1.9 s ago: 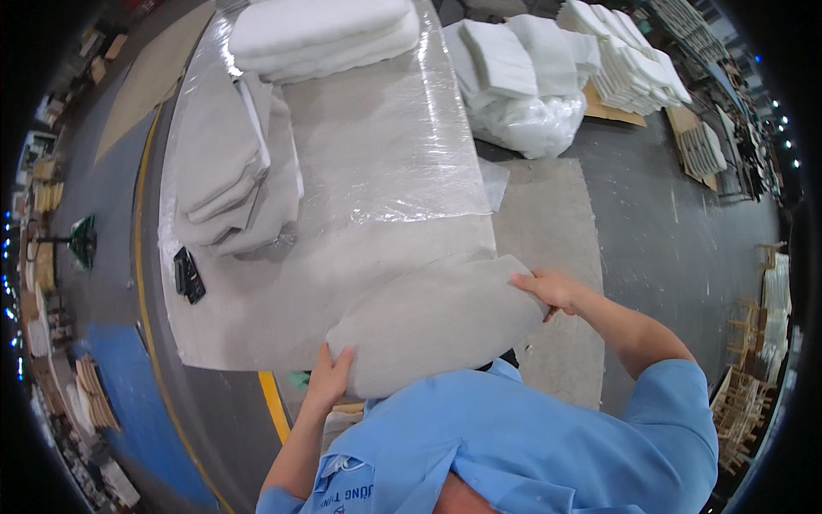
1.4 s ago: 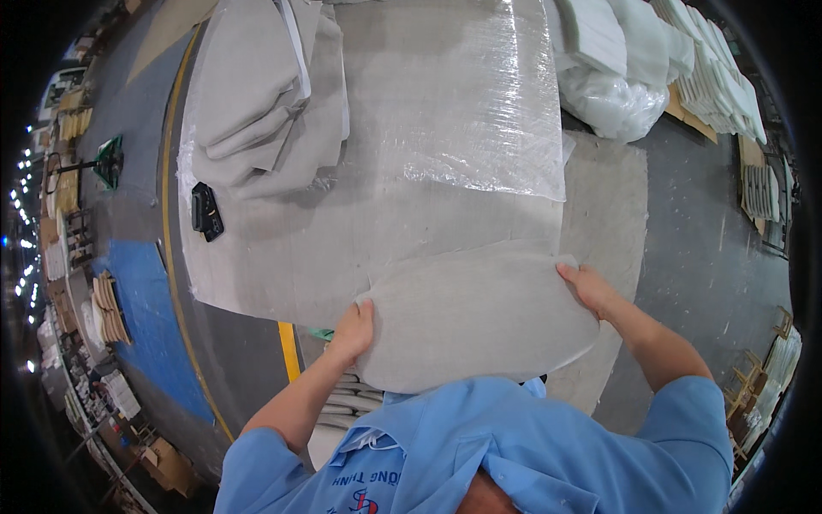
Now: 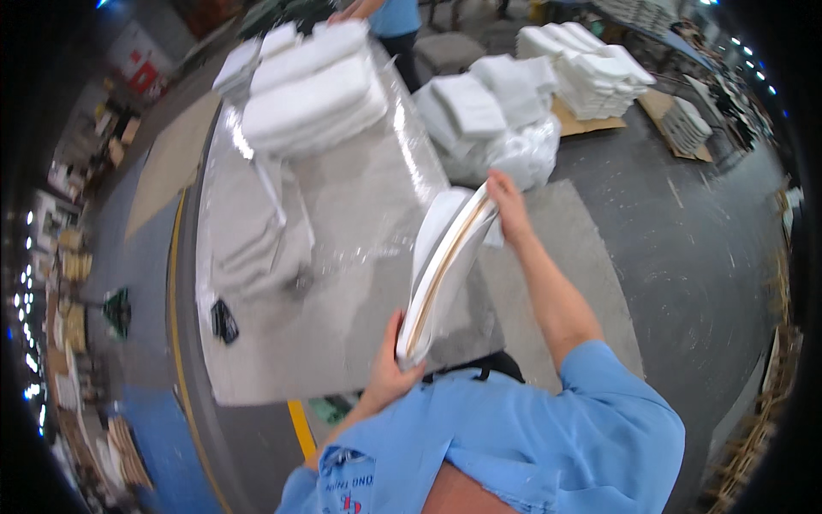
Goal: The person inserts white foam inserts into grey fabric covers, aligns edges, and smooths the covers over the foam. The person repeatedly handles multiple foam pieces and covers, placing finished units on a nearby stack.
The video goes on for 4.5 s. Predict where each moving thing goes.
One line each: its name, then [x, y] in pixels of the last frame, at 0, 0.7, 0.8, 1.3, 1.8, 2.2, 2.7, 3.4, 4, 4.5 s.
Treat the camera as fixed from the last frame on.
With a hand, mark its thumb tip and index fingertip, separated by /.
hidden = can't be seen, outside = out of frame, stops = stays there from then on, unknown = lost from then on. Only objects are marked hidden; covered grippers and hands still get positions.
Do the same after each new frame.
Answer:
foam-padded chair back panel in grey fabric cover: [446, 274] [414, 249] [410, 247] [411, 273] [413, 270] [419, 268] [427, 268] [424, 277] [387, 260] [375, 252]
left hand: [425, 363]/[397, 311] [307, 244]/[319, 239] [299, 207]/[315, 206] [337, 186]/[360, 183] [368, 202]/[367, 195] [354, 200]/[365, 200] [386, 245]/[394, 243] [392, 245]/[418, 246] [338, 205]/[364, 216] [313, 193]/[337, 192]
right hand: [489, 179]/[485, 171] [527, 240]/[528, 249] [512, 274]/[514, 281] [418, 261]/[421, 269] [363, 190]/[363, 188] [364, 191]/[359, 191] [373, 194]/[371, 194] [371, 206]/[373, 207] [357, 222]/[356, 225] [348, 190]/[339, 196]

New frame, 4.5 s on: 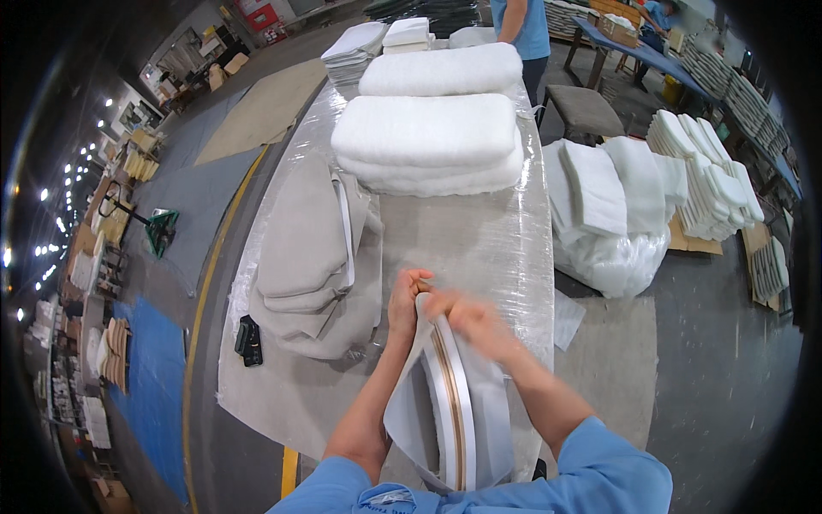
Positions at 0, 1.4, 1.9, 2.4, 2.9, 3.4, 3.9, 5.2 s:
foam-padded chair back panel in grey fabric cover: [447, 385] [464, 392] [464, 393] [464, 390] [456, 383] [447, 410] [492, 412] [518, 403]
left hand: [399, 268]/[429, 273] [446, 334]/[431, 298] [433, 305]/[432, 292] [430, 308]/[437, 298] [418, 263]/[429, 282] [311, 389]/[346, 380] [460, 447]/[464, 402] [586, 323]/[587, 318]
right hand: [447, 309]/[432, 309] [456, 312]/[442, 294] [445, 303]/[444, 299] [452, 313]/[452, 310] [569, 406]/[555, 398] [580, 383]/[549, 380] [593, 306]/[573, 297] [603, 327]/[594, 325]

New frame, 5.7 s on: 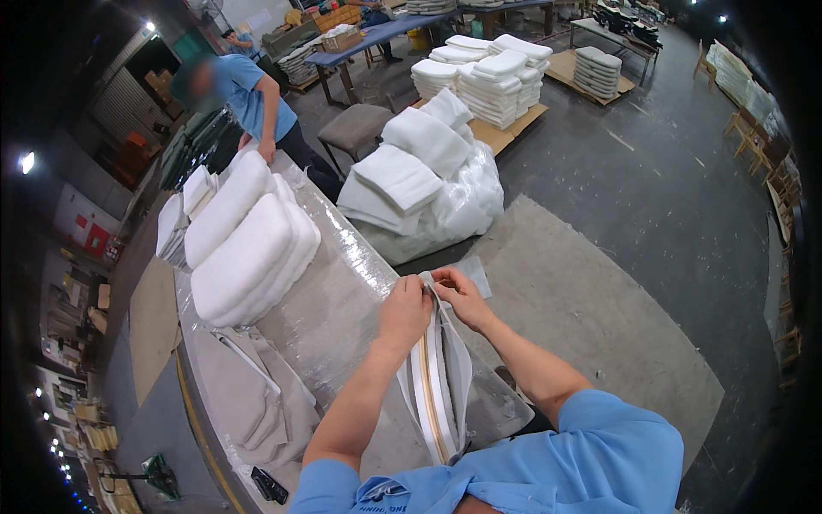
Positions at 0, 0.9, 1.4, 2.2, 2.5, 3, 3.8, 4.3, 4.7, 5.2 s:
foam-padded chair back panel in grey fabric cover: [435, 370] [426, 370] [422, 368] [421, 368] [413, 367] [420, 369] [370, 370] [374, 407] [382, 414] [390, 441]
left hand: [428, 295]/[422, 287] [412, 287]/[412, 278] [402, 295]/[405, 283] [399, 304]/[397, 300] [381, 294]/[385, 292] [394, 288]/[405, 285] [286, 353]/[331, 309] [380, 435]/[337, 391] [388, 467]/[342, 425] [371, 465]/[324, 435]
right hand: [433, 286]/[429, 275] [429, 282]/[421, 276] [410, 265]/[400, 282] [394, 278]/[399, 295] [395, 256]/[385, 277] [396, 245]/[395, 242] [353, 259]/[350, 267] [358, 303]/[354, 341] [396, 321]/[380, 345] [346, 445]/[338, 411]

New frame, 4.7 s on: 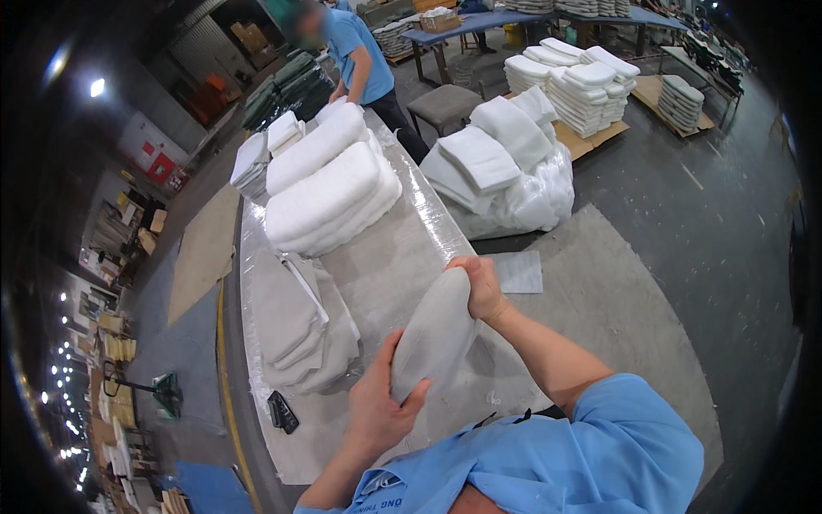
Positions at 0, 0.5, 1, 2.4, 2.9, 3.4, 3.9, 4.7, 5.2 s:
foam-padded chair back panel in grey fabric cover: [434, 337] [436, 360] [411, 358] [469, 345] [476, 339] [480, 337] [484, 340] [490, 333] [492, 337]
left hand: [426, 387]/[397, 334] [411, 380]/[376, 341] [381, 409]/[341, 373] [435, 415]/[455, 411] [448, 353]/[453, 354] [422, 226]/[437, 226] [456, 231]/[474, 250] [461, 219]/[465, 215] [469, 215]/[469, 215]
right hand: [468, 256]/[445, 280] [400, 344]/[397, 321] [468, 297]/[467, 308] [463, 261]/[448, 230] [452, 252]/[448, 245] [446, 254]/[444, 250] [462, 270]/[460, 271] [469, 212]/[458, 214] [475, 223]/[479, 212]

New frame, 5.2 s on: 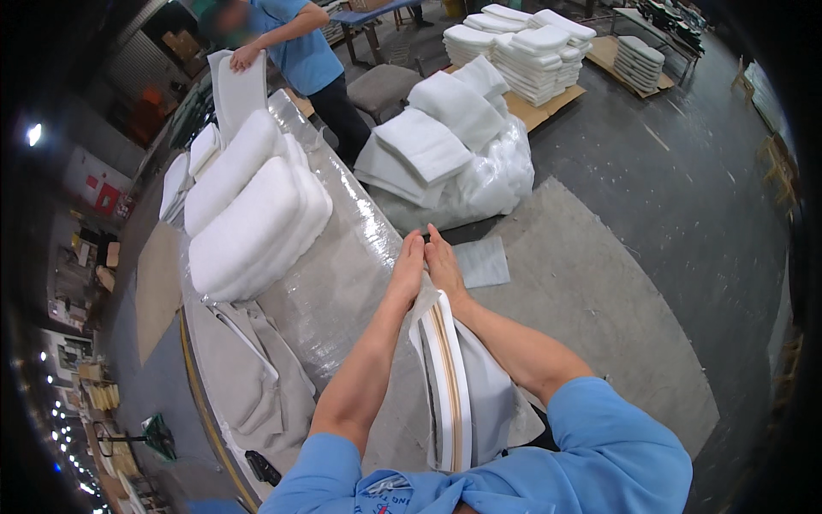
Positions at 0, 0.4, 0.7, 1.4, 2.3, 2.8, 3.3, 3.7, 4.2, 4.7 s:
foam-padded chair back panel in grey fabric cover: [462, 377] [455, 377] [457, 377] [429, 376] [428, 383] [448, 385] [436, 373] [440, 371] [440, 358] [450, 382]
left hand: [417, 235]/[418, 229] [406, 259]/[433, 255] [409, 263]/[429, 262] [345, 287]/[363, 296] [443, 465]/[427, 442] [413, 348]/[401, 319] [410, 281]/[411, 263] [422, 274]/[422, 269] [369, 309]/[374, 296] [387, 430]/[381, 414]
right hand: [426, 243]/[430, 224] [434, 300]/[415, 283] [415, 297]/[416, 292] [467, 339]/[464, 307] [433, 228]/[421, 244] [417, 321]/[432, 269] [416, 303]/[428, 269] [433, 280]/[441, 282] [416, 244]/[418, 247] [509, 279]/[499, 269]

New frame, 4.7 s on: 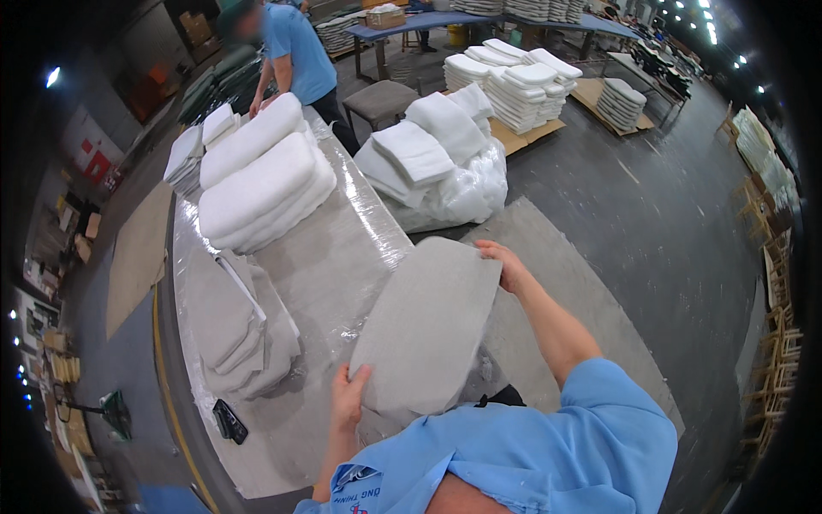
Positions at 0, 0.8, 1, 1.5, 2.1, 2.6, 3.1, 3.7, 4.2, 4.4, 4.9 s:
foam-padded chair back panel in grey fabric cover: [426, 328] [464, 344] [459, 345] [416, 351] [432, 382] [433, 382] [433, 378] [426, 378] [447, 334] [440, 288] [449, 360]
left hand: [367, 368]/[361, 360] [464, 405]/[442, 353] [467, 393]/[443, 342] [429, 363]/[409, 339] [386, 369]/[372, 350] [393, 363]/[384, 364] [387, 365]/[381, 369] [326, 385]/[333, 390] [364, 335]/[371, 332] [403, 303]/[406, 304] [421, 358]/[408, 359]
right hand: [481, 244]/[473, 240] [479, 299]/[474, 306] [479, 304]/[477, 309] [370, 289]/[379, 287] [404, 361]/[404, 349] [437, 343]/[442, 342] [453, 341]/[460, 339] [419, 413]/[397, 381] [426, 329]/[406, 287] [458, 272]/[466, 223] [485, 376]/[485, 365]

